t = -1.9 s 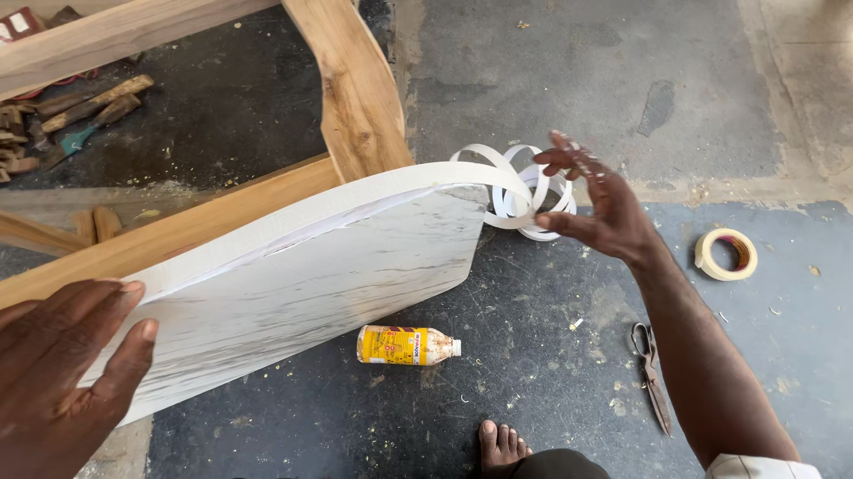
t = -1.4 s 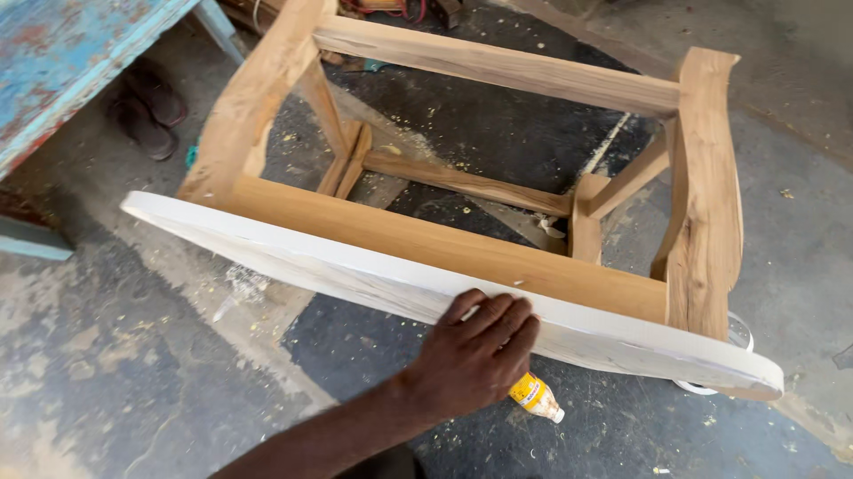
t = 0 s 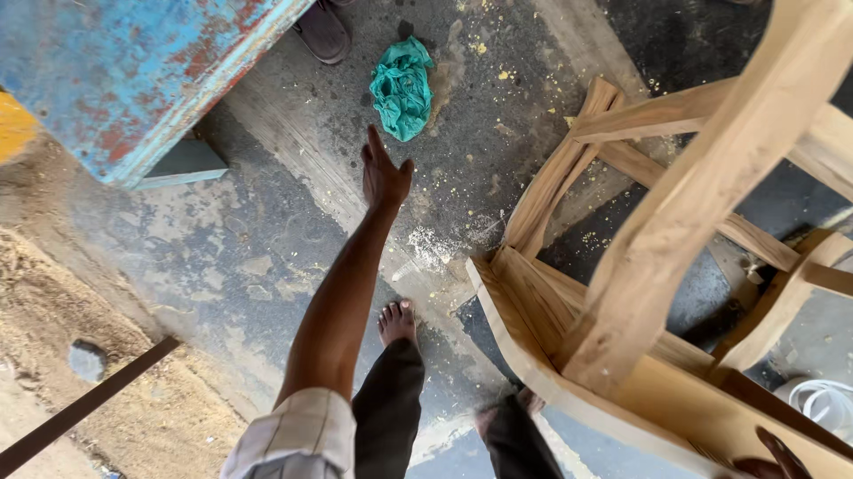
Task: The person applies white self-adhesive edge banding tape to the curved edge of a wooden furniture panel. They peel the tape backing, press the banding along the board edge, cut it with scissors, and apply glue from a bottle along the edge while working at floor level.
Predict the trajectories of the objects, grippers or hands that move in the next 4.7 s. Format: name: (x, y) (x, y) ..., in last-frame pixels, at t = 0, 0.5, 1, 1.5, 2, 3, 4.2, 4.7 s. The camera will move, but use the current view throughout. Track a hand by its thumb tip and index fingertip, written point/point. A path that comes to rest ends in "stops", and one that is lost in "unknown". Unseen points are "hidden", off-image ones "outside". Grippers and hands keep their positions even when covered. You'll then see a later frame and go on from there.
green cloth rag: (401, 88) (401, 88) (392, 186) outside outside outside outside outside
left hand: (411, 157)/(373, 119) (413, 174)/(407, 160) (416, 196)/(402, 199) outside outside outside outside outside
right hand: (710, 441)/(744, 407) (717, 464)/(755, 435) outside outside outside outside outside outside

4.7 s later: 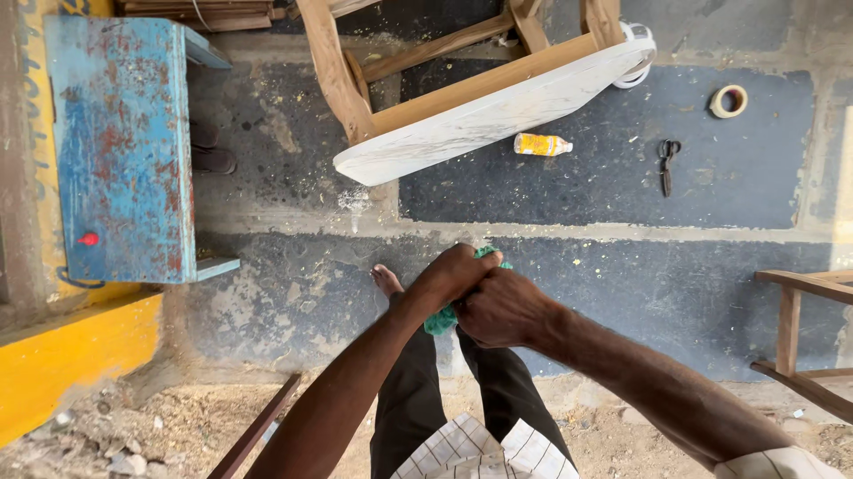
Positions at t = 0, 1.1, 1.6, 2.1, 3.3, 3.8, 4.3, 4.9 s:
green cloth rag: (453, 303) (424, 212) (418, 250) (482, 249) (554, 185) stops
roll of masking tape: (728, 101) (728, 101) (728, 101) (728, 101) (693, 135) (581, 168) (405, 203) hidden
left hand: (496, 253)/(474, 270) (413, 191)/(437, 192) (404, 217)/(417, 211) (457, 229)/(487, 233) (603, 258)/(591, 261) (594, 161)/(581, 158) (424, 188)/(391, 180) (355, 144)/(358, 148)
right hand: (472, 316)/(481, 316) (466, 291)/(451, 223) (503, 286)/(434, 316) (487, 253)/(485, 230) (681, 136)/(687, 135) (602, 157)/(586, 159) (421, 177)/(416, 174) (346, 128)/(353, 127)

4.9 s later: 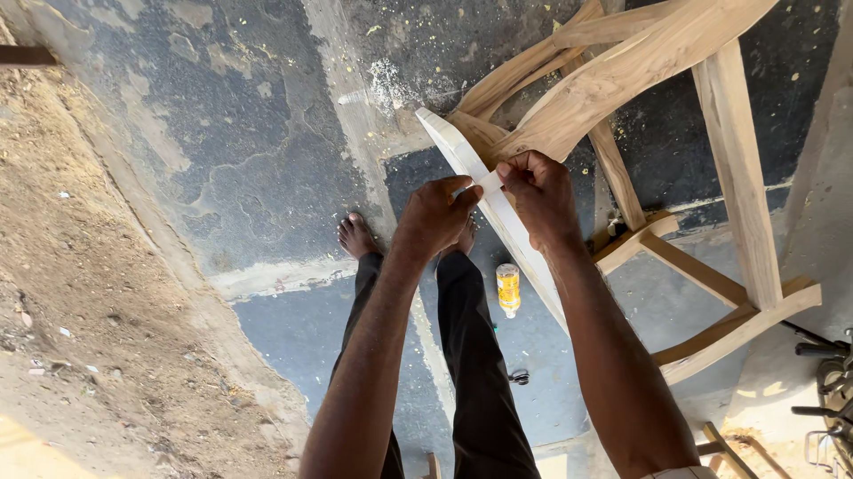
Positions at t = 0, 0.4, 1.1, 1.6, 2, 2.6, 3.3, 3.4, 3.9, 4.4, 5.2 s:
roll of masking tape: hidden hidden hidden hidden (496, 267) (483, 211) hidden hidden hidden (482, 259) hidden
left hand: (480, 189)/(471, 183) (475, 187)/(472, 191) (488, 182)/(484, 187) (475, 212)/(464, 197) (498, 276)/(465, 214) (509, 204)/(484, 188) (499, 200)/(491, 202) (502, 199)/(493, 203) (492, 193)/(494, 191) (492, 260)/(454, 207) (508, 234)/(504, 232)
right hand: (500, 165)/(502, 174) (494, 164)/(497, 174) (502, 170)/(507, 170) (483, 172)/(504, 158) (524, 249)/(526, 221) (527, 176)/(530, 181) (507, 174)/(511, 181) (503, 174)/(509, 180) (496, 199)/(509, 189) (524, 226)/(533, 203) (530, 205)/(534, 208)

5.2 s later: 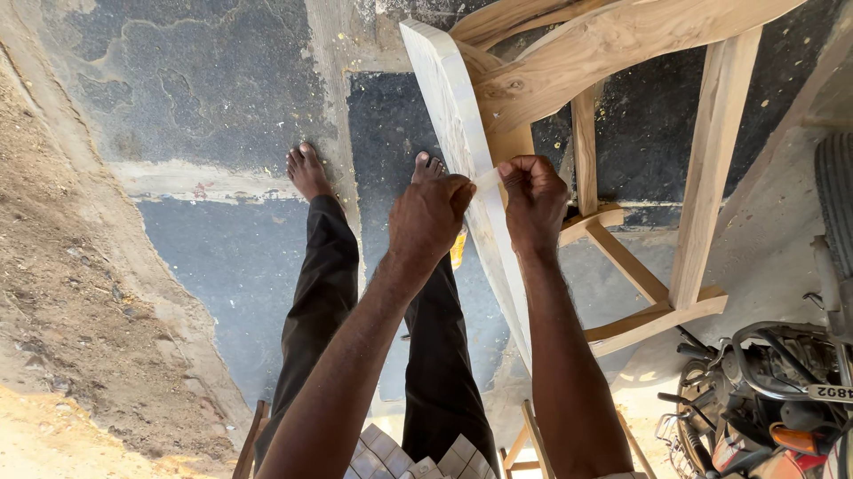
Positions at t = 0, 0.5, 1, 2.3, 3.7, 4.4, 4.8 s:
roll of masking tape: hidden hidden (379, 192) (430, 192) (200, 226) (266, 305) (253, 293)
left hand: (472, 189)/(468, 187) (482, 171)/(471, 177) (397, 180)/(392, 183) (452, 235)/(461, 215) (225, 236)/(221, 219) (285, 309)/(285, 308) (271, 300)/(273, 296)
right hand: (502, 164)/(505, 169) (501, 157)/(502, 154) (454, 182)/(507, 162) (471, 342)/(496, 335) (429, 217)/(462, 196) (479, 201)/(502, 192) (460, 225)/(493, 208)

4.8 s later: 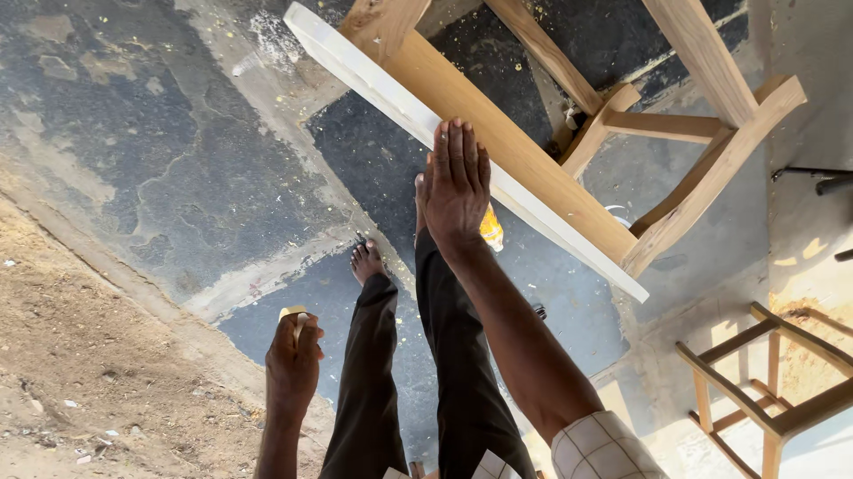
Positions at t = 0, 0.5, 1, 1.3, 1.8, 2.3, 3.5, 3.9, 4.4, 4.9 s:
roll of masking tape: (293, 323) (336, 319) (411, 305) (455, 253) hidden hidden (443, 206) (458, 204) (452, 215) (447, 224)
left hand: (310, 321)/(316, 320) (349, 322)/(354, 319) (423, 311)/(413, 265) (472, 269)/(426, 201) (434, 142)/(431, 147) (432, 134)/(433, 147) (456, 219)/(407, 158) (483, 177)/(472, 179) (454, 147)/(451, 160) (461, 126)/(471, 139)
right hand: (432, 162)/(449, 125) (554, 280)/(589, 261) (583, 316)/(602, 306) (480, 251)/(477, 223) (450, 106)/(457, 106) (441, 117)/(448, 116) (469, 157)/(467, 144) (482, 152)/(496, 153) (459, 121)/(468, 123) (453, 134)/(468, 122)

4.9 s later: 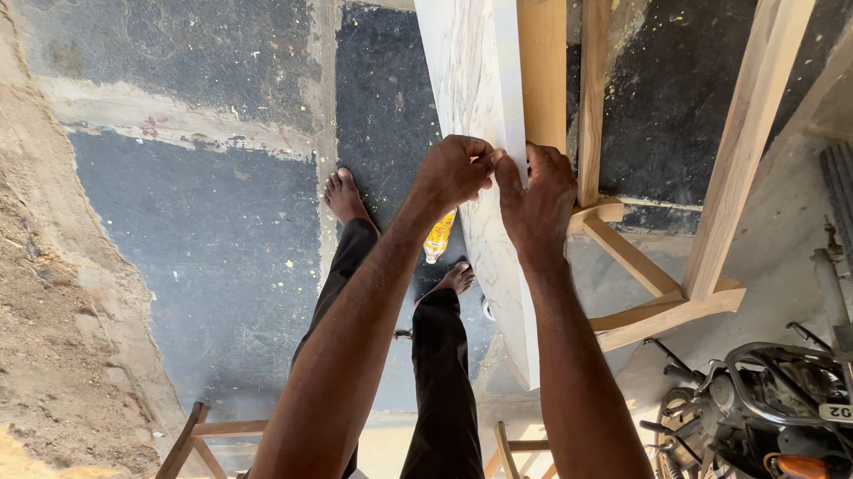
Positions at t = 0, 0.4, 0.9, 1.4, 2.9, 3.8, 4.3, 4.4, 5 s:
roll of masking tape: (425, 232) (413, 234) (475, 260) hidden (472, 289) (469, 280) (468, 275) (468, 275) (478, 326)
left hand: (501, 155)/(499, 172) (443, 187)/(449, 189) (497, 281)/(496, 215) (496, 198)/(487, 201) (500, 313)/(498, 245) (499, 223)/(488, 225) (496, 218)/(494, 223) (491, 215)/(496, 222) (493, 341)/(487, 275)
right hand: (498, 158)/(515, 158) (494, 152)/(522, 144) (507, 263)/(516, 261) (528, 182)/(530, 191) (500, 296)/(505, 291) (512, 210)/(512, 211) (499, 227)/(520, 208) (496, 222)/(520, 206) (491, 330)/(494, 314)

